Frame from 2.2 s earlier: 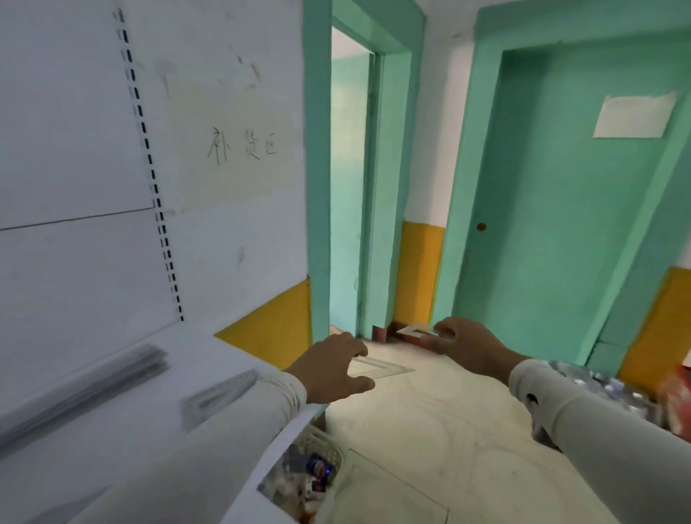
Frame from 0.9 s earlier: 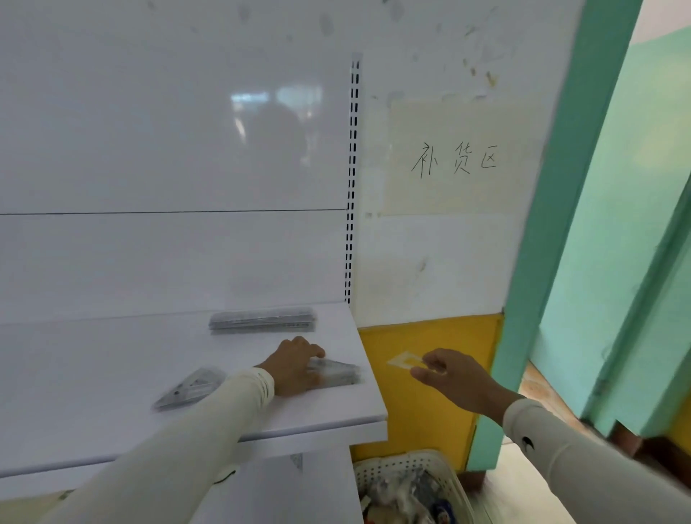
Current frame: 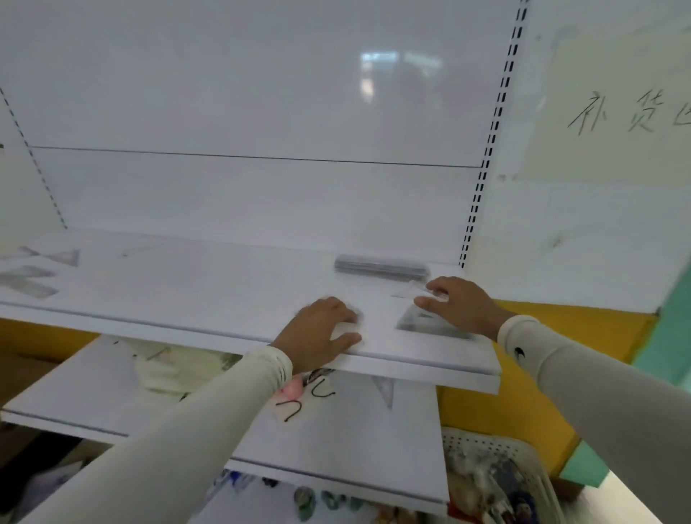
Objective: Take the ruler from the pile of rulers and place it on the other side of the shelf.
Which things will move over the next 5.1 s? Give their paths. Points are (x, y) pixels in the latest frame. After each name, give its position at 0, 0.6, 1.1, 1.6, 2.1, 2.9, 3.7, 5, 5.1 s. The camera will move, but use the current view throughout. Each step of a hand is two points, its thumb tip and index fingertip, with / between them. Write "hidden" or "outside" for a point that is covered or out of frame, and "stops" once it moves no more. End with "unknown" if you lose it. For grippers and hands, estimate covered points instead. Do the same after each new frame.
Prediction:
clear triangle ruler: (416, 293) (425, 304) (423, 315) (420, 316) hidden hidden hidden hidden hidden
small clear triangle ruler: (22, 253) (22, 253) (22, 253) (22, 253) (22, 253) (22, 253) (22, 253) (39, 247) (37, 246)
left hand: (362, 334)/(355, 318) (380, 360)/(378, 340) (378, 362)/(377, 339) (381, 363)/(379, 340) (276, 334)/(271, 323) outside outside (37, 250)/(49, 243) (35, 249)/(46, 243)
right hand: (416, 298)/(426, 286) (422, 308)/(433, 296) (423, 318)/(431, 306) (421, 311)/(429, 295) (302, 292)/(310, 280) (11, 281)/(38, 269) outside/(6, 231) (54, 258)/(87, 252) (56, 257)/(84, 251)

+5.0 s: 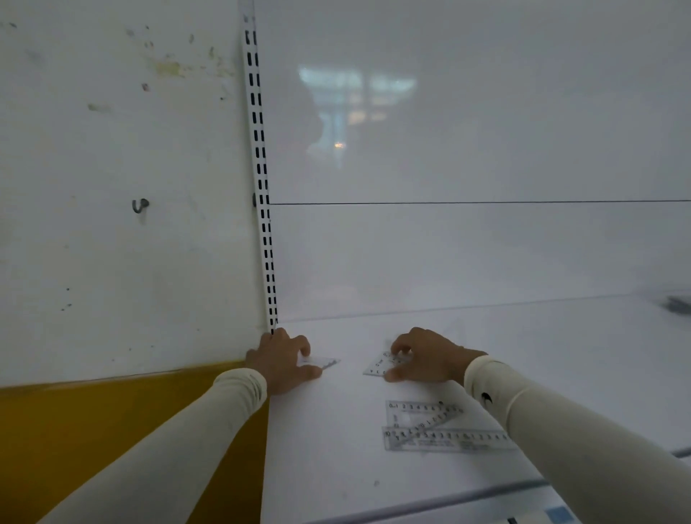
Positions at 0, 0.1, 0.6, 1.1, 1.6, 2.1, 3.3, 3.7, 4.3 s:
small clear triangle ruler: (317, 363) (312, 362) (288, 364) (284, 365) (240, 376) (287, 357) outside outside outside
clear triangle ruler with black markings: (384, 365) (379, 365) (371, 364) (377, 367) (309, 360) (356, 346) outside outside outside
left hand: (320, 368)/(307, 352) (314, 368)/(300, 353) (288, 368)/(279, 350) (286, 372)/(277, 351) (246, 382)/(236, 358) (299, 365)/(286, 341) outside outside outside
right hand: (382, 376)/(391, 353) (379, 373)/(386, 353) (359, 371)/(372, 347) (361, 373)/(377, 349) (303, 367)/(314, 340) (351, 361)/(366, 328) outside outside outside

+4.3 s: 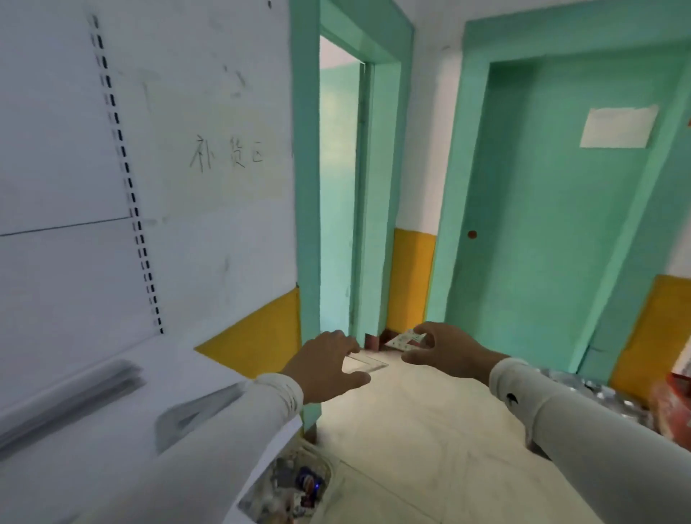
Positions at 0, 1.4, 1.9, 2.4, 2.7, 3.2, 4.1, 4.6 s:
small clear triangle ruler: (364, 364) outside outside outside outside outside hidden hidden
clear triangle ruler with black markings: (405, 340) (180, 426) (206, 414) (206, 414) (206, 414) (206, 414) hidden hidden
left hand: (371, 370)/(361, 346) outside outside outside outside outside/(1, 521) unknown
right hand: (401, 355)/(415, 334) (180, 442)/(160, 403) outside/(105, 511) outside/(119, 523) outside/(120, 520) outside unknown

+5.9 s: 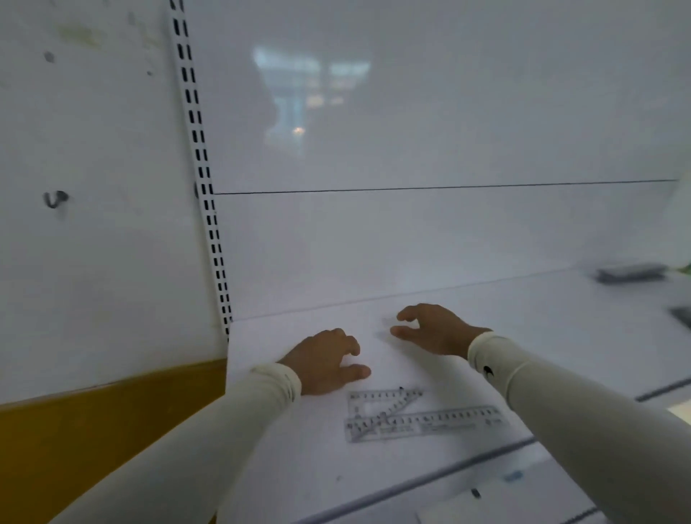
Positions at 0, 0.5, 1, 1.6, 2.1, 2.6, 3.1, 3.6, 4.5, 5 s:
clear triangle ruler with black markings: (379, 404) (388, 398) (361, 375) (343, 352) (310, 345) (319, 362) (557, 370) outside outside outside
clear straight ruler: (425, 423) (425, 423) (425, 423) (390, 396) (369, 368) (388, 347) (591, 335) outside outside outside
left hand: (370, 368)/(359, 350) (393, 411)/(377, 382) (360, 382)/(355, 364) (351, 363)/(333, 348) (318, 354)/(303, 325) (324, 369)/(318, 349) (573, 380)/(559, 349) outside outside outside
right hand: (390, 327)/(398, 317) (441, 349)/(446, 339) (425, 348)/(426, 338) (406, 414)/(408, 389) (408, 378)/(399, 369) (406, 362)/(414, 347) (627, 359)/(627, 343) outside outside outside

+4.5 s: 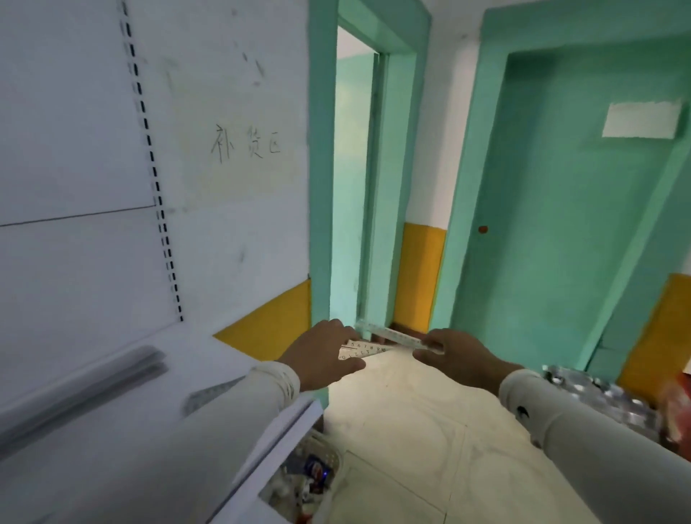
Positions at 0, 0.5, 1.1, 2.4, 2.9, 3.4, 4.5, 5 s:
clear triangle ruler with black markings: (361, 350) (238, 353) (225, 389) (216, 399) (216, 399) (216, 399) hidden hidden
clear straight ruler: (395, 337) (268, 313) (230, 321) (28, 398) (34, 409) (26, 415) outside outside
left hand: (365, 357)/(360, 332) (250, 354)/(232, 339) (233, 391)/(215, 373) outside outside outside unknown
right hand: (412, 350)/(420, 344) (280, 322)/(289, 323) (244, 329)/(261, 325) (77, 382)/(72, 365) (79, 388)/(72, 376) (78, 396)/(65, 381) unknown

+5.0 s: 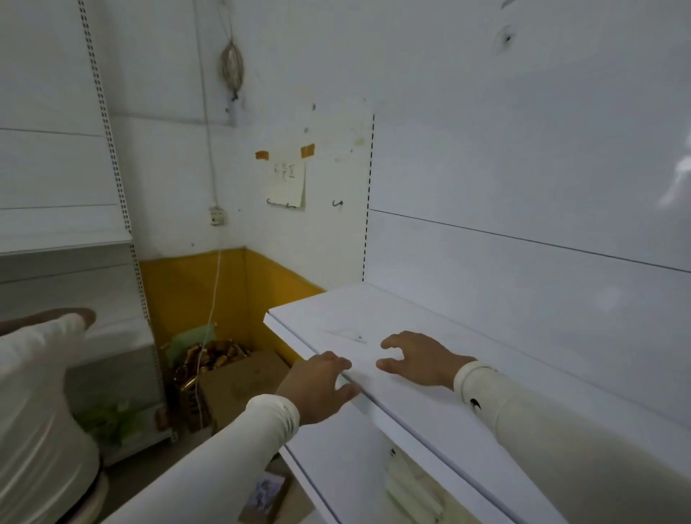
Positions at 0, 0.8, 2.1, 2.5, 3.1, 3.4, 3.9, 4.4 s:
clear triangle ruler with a dark dot: (348, 334) hidden (345, 328) (350, 318) (353, 315) (354, 317) (355, 312) (358, 309)
clear triangle ruler with a dark dot: (433, 336) (433, 336) (433, 336) (431, 333) (418, 328) (416, 327) (413, 328) (408, 326)
left hand: (361, 381)/(352, 360) (322, 291)/(320, 285) (341, 334)/(363, 327) (345, 321)/(364, 317) (349, 318)/(366, 310) (350, 318)/(365, 309) (349, 317)/(367, 306) (354, 309)/(374, 299)
right hand: (376, 361)/(381, 345) (335, 288)/(341, 284) (404, 325)/(425, 329) (427, 336)/(441, 327) (403, 328)/(429, 333) (400, 327)/(429, 334) (399, 326)/(426, 332) (393, 326)/(420, 335)

